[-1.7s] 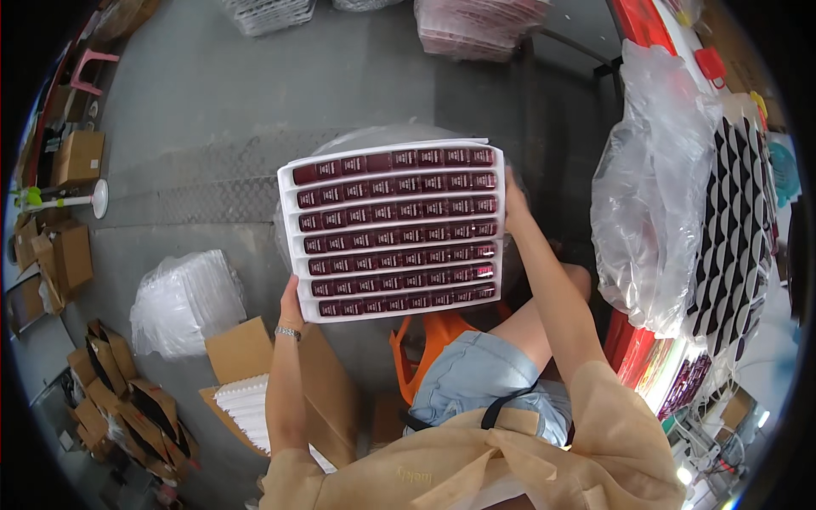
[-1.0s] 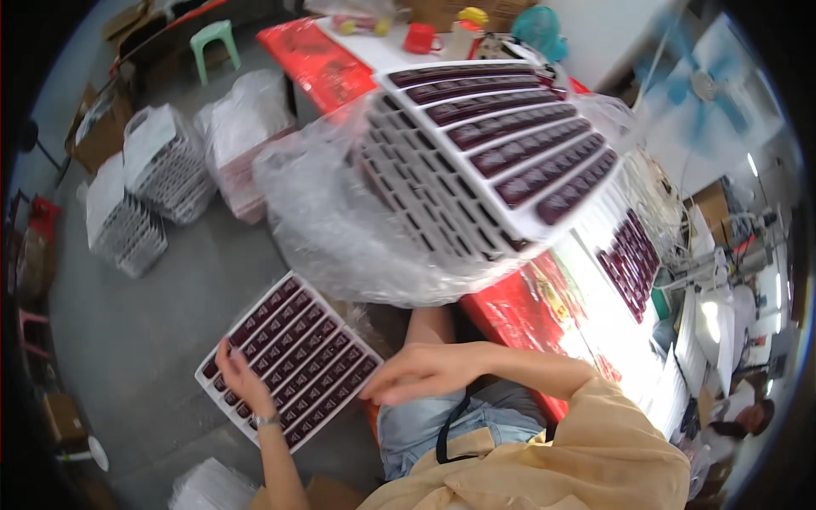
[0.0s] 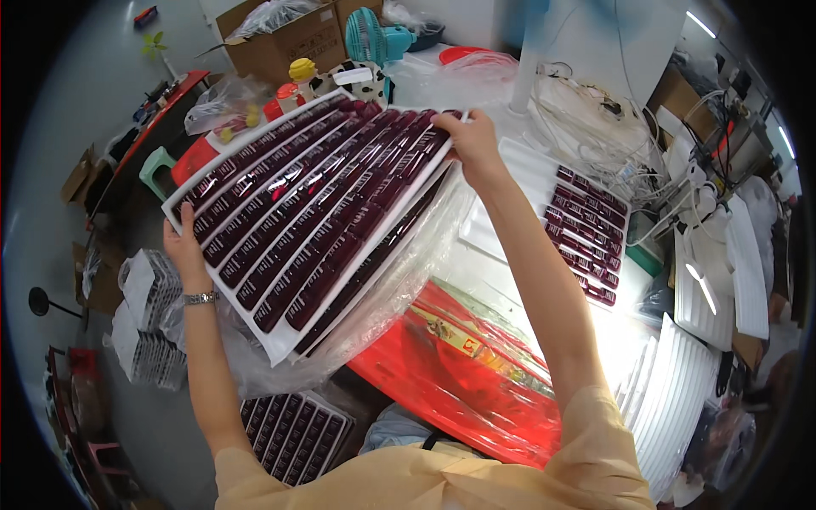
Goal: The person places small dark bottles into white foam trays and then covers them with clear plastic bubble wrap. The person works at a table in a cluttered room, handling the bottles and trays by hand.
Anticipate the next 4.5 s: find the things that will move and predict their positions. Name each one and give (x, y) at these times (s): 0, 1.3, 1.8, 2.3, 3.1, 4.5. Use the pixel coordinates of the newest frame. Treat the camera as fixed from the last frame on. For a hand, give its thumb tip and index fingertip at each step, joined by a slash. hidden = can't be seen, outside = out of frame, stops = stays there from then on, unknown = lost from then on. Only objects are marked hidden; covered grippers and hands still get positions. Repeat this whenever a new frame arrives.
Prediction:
white foam tray of dark bottles: (316, 214) (523, 370) (518, 358) stops
small dark red bottle: hidden (615, 341) (616, 328) (620, 373) (584, 362) (573, 385)
left hand: (184, 204)/(185, 199) (578, 307)/(585, 288) (611, 337)/(615, 321) (613, 385)/(619, 360) (596, 368)/(592, 363) (568, 387)/(580, 376)
right hand: (433, 115)/(448, 115) (543, 464)/(567, 441) (671, 447)/(680, 439) (690, 401)/(674, 404) (676, 423)/(663, 418) (657, 453)/(669, 453)

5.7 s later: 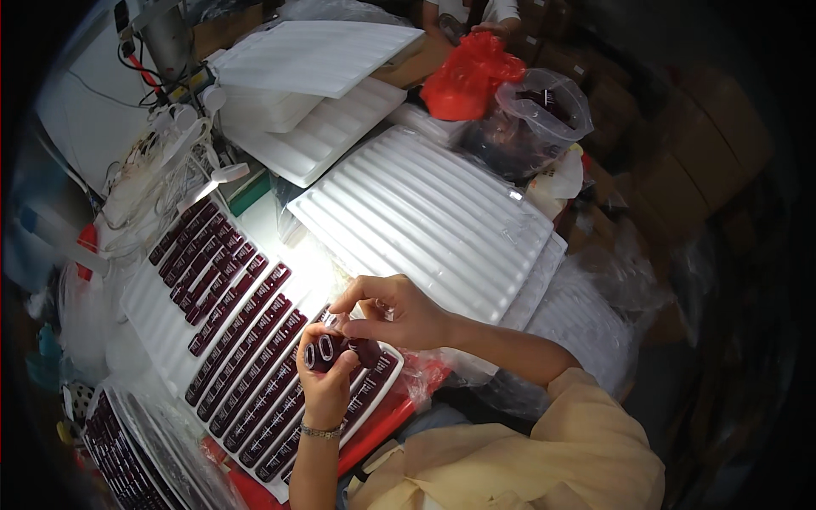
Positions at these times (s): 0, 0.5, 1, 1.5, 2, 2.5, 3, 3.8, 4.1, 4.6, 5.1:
red plastic bag: (469, 76) (469, 76) (469, 76) (469, 76) (469, 76) (469, 76) (444, 129) (407, 155) (393, 137) (383, 108) (387, 104)
stack of white foam trays: (306, 108) (306, 108) (306, 108) (306, 108) (306, 108) (306, 108) (306, 108) (303, 90) (306, 97) (298, 84) (305, 78)
small dark red bottle: (318, 354) (309, 357) (167, 357) (179, 328) (170, 320) (165, 315) (166, 311) hidden hidden hidden hidden
small dark red bottle: (363, 351) (354, 353) (179, 340) (197, 329) (197, 332) hidden hidden hidden hidden hidden hidden
left hand: (352, 354)/(330, 335) (337, 360)/(323, 337) (178, 343)/(167, 341) (188, 323)/(175, 320) (177, 313)/(171, 323) (166, 307)/(161, 310) (166, 302)/(161, 304) (288, 126)/(301, 133) (286, 131)/(294, 135) (272, 118)/(277, 123) (270, 113)/(277, 115)
right hand: (344, 333)/(337, 315) (378, 296)/(370, 295) (451, 241)/(447, 255) (456, 245)/(452, 256) (451, 250)/(448, 260) (425, 271)/(421, 250) (452, 140)/(462, 117) (437, 120)/(433, 108) (438, 117)/(427, 115) (401, 108)/(400, 104) (344, 116)/(363, 96)

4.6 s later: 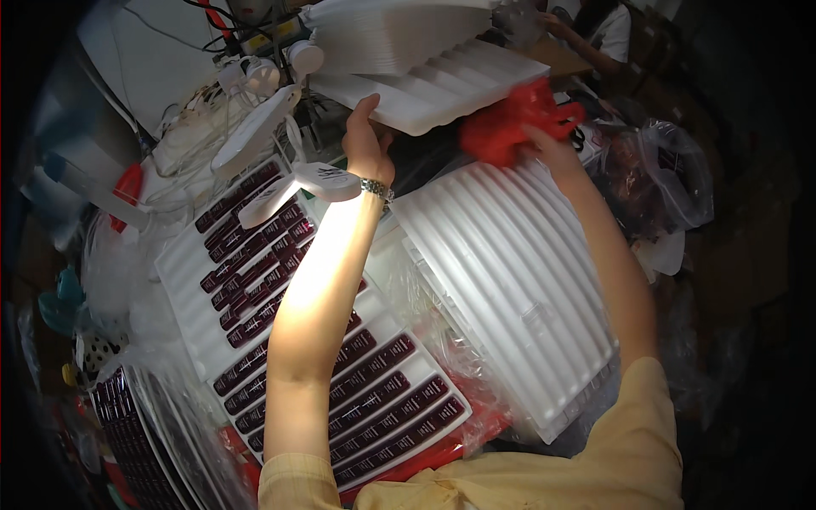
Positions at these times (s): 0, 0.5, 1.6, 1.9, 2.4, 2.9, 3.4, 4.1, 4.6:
stack of white foam trays: (414, 64) (429, 60) (422, 97) stops
small dark red bottle: hidden hidden hidden (338, 296) (363, 342) (390, 389) (404, 380) (407, 421) (433, 404)
left hand: (372, 97)/(376, 103) (373, 92)/(379, 94) (372, 343)/(375, 333) (227, 339)/(223, 334) (371, 274)/(360, 267) (405, 399)/(393, 374) (416, 369)/(406, 355) (440, 415)/(431, 387) (427, 403)/(429, 390)
right hand: (528, 125)/(523, 116) (450, 110)/(475, 92) (535, 325)/(535, 302) (527, 337)/(525, 331) (435, 337)/(425, 324) (403, 394)/(397, 379) (590, 317)/(611, 282) (435, 432)/(439, 402) (612, 277)/(616, 272)

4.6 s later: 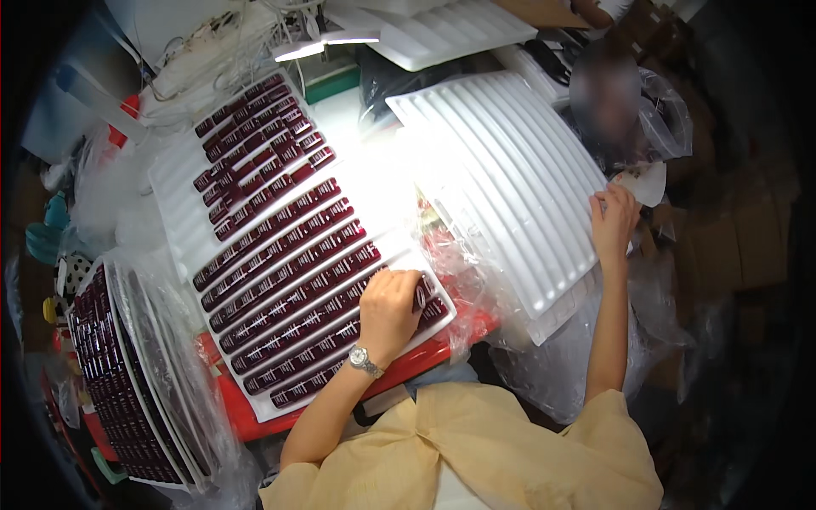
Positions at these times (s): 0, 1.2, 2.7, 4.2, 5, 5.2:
small dark red bottle: (420, 293) (213, 242) hidden hidden hidden hidden
small dark red bottle: hidden (433, 310) (433, 310) (387, 278) (187, 260) (197, 254)
left hand: (413, 295)/(416, 278) (213, 248)/(204, 231) (275, 208)/(256, 189) (395, 289)/(368, 245) (199, 259)/(179, 245) (204, 259)/(199, 241)
right hand: (597, 196)/(601, 194) (547, 177)/(526, 189) (608, 216)/(612, 209) (501, 199)/(487, 180) (453, 213)/(429, 250) (435, 224)/(424, 268)

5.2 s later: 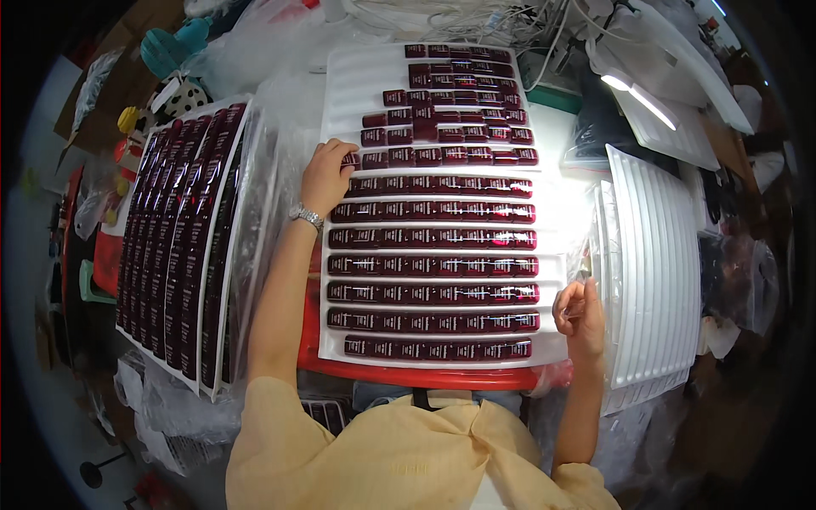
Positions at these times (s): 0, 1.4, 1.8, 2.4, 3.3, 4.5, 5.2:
empty white ribbed foam tray: (653, 261) (644, 278) (694, 432) outside outside hidden hidden
small dark red bottle: hidden hidden hidden hidden (493, 307) (500, 354) hidden
left hand: (348, 168)/(355, 149) (597, 348)/(628, 349) (567, 428)/(594, 416) (528, 441)/(534, 437) (525, 420)/(530, 411) (505, 373)/(511, 350) (516, 332)/(531, 303)
right hand: (595, 277)/(565, 307) (683, 367)/(678, 355) outside/(679, 508) outside outside (520, 356)/(517, 340) (572, 332)/(575, 316)

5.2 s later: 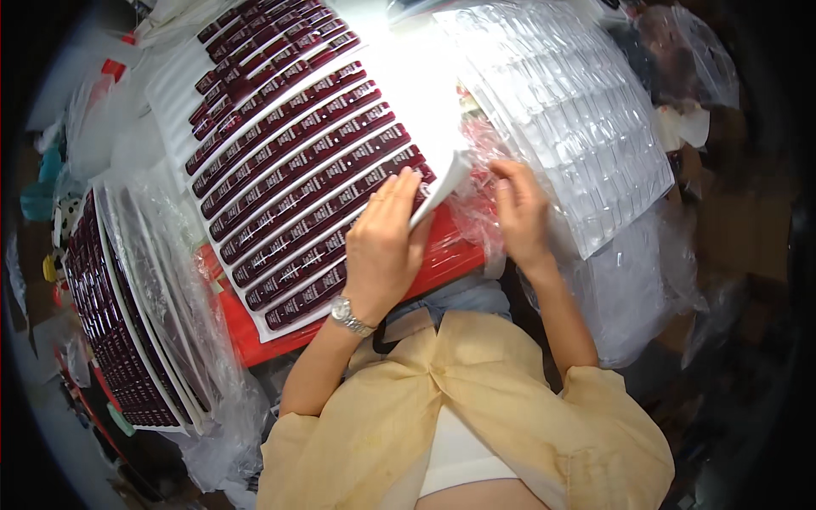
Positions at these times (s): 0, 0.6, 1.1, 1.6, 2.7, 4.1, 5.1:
small dark red bottle: hidden hidden (418, 170) (418, 170) (416, 172) (441, 160) (441, 160)
small dark red bottle: hidden hidden (400, 144) (400, 144) (400, 144) (417, 149) (424, 138)
small dark red bottle: hidden hidden hidden (383, 118) (383, 118) (383, 118) (404, 113)
left hand: (421, 213)/(414, 173) (416, 240)/(430, 204) (438, 224)/(425, 189) (424, 219)/(415, 195) (416, 187)/(403, 166) (421, 167)/(409, 148) (403, 125)/(389, 109)
right hand: (496, 181)/(491, 162) (492, 164)/(483, 138) (503, 211)/(506, 196) (507, 230)/(510, 212) (532, 130)/(532, 108) (478, 134)/(495, 120) (547, 96)/(564, 91)

